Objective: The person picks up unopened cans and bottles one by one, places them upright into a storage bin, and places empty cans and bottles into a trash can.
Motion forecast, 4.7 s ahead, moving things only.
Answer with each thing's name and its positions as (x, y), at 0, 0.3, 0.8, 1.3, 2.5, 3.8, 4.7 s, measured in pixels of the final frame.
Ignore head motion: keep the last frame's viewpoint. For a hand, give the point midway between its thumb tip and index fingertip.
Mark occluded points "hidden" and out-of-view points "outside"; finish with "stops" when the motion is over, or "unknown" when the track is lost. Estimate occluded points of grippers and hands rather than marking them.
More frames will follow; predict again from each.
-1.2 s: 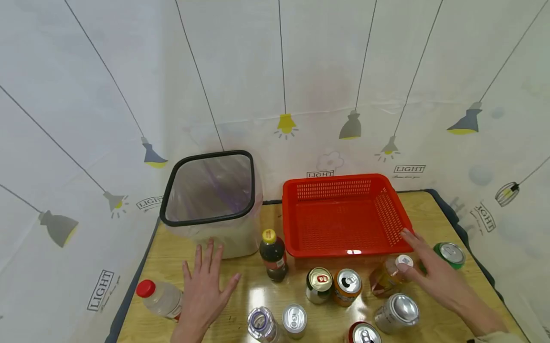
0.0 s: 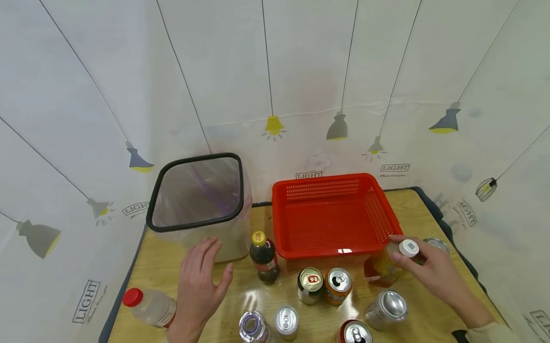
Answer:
amber tea bottle with white cap: (388, 266) (394, 247) (374, 205) (359, 191) (356, 196) stops
left hand: (229, 248) (233, 253) (233, 264) (233, 269) (245, 264) (269, 241) (276, 241)
right hand: (386, 243) (393, 225) (373, 185) (360, 174) (363, 181) (378, 238) (376, 242)

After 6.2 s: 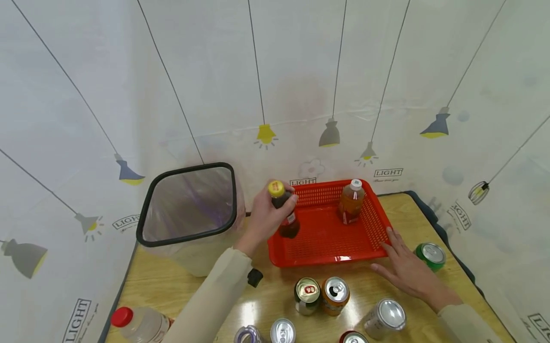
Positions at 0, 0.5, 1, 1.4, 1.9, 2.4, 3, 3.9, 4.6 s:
left hand: (294, 193) (292, 180) (295, 182) (293, 183) (295, 186) (285, 194) (282, 238) (278, 248) (275, 246)

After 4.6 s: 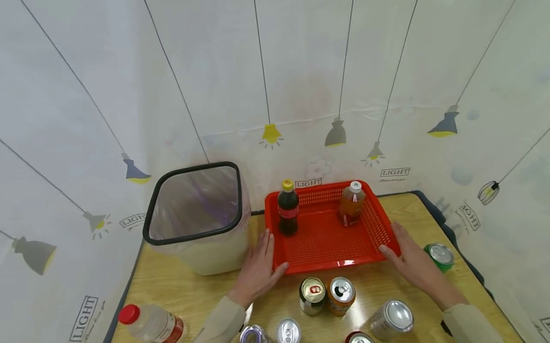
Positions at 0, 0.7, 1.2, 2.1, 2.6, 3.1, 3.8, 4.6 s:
slim silver and pink can: (391, 319) (391, 319) (391, 319) (384, 314) (382, 306) stops
right hand: (381, 231) (388, 268) (365, 296) (370, 301) (369, 294) (369, 294) (374, 295) (371, 290)

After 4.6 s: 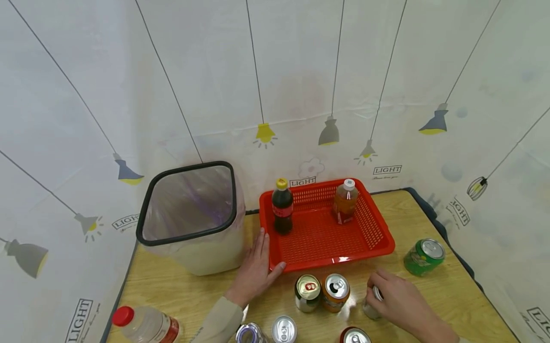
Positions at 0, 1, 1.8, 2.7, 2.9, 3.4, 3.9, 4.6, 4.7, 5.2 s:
slim silver and pink can: (373, 303) (345, 228) (310, 214) stops
right hand: (365, 286) (342, 211) (301, 199) (303, 199) (313, 203) (348, 210) (391, 217) (416, 230) (416, 232) (414, 239)

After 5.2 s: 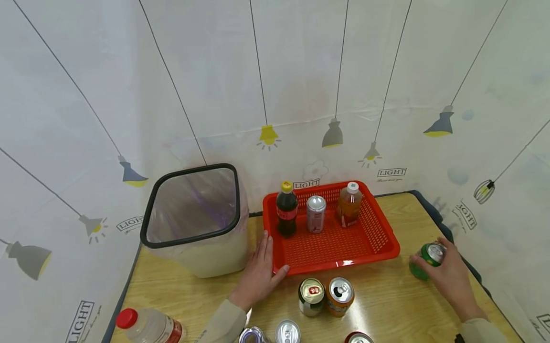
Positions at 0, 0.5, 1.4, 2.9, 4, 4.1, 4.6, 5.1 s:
green soda can with silver top: (426, 260) (429, 260) (437, 247) (357, 224) (354, 230) stops
right hand: (420, 242) (426, 242) (435, 234) (351, 213) (348, 220) (348, 219) (349, 216) (358, 211)

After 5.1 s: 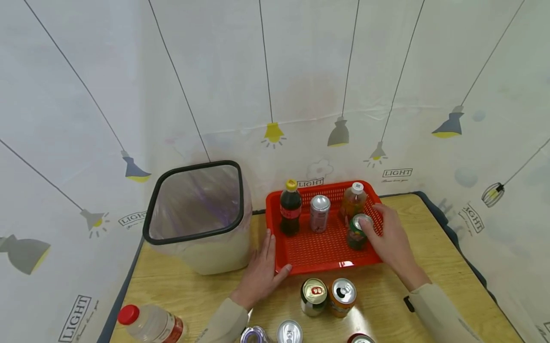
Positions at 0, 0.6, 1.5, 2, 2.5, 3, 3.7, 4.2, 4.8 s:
green and white can with gold top: (314, 296) (314, 296) (314, 296) (314, 296) (312, 298) (312, 300) (316, 286) (334, 238) (330, 235)
right hand: (363, 211) (344, 234) (313, 277) (305, 288) (305, 292) (304, 291) (308, 278) (328, 231) (324, 226)

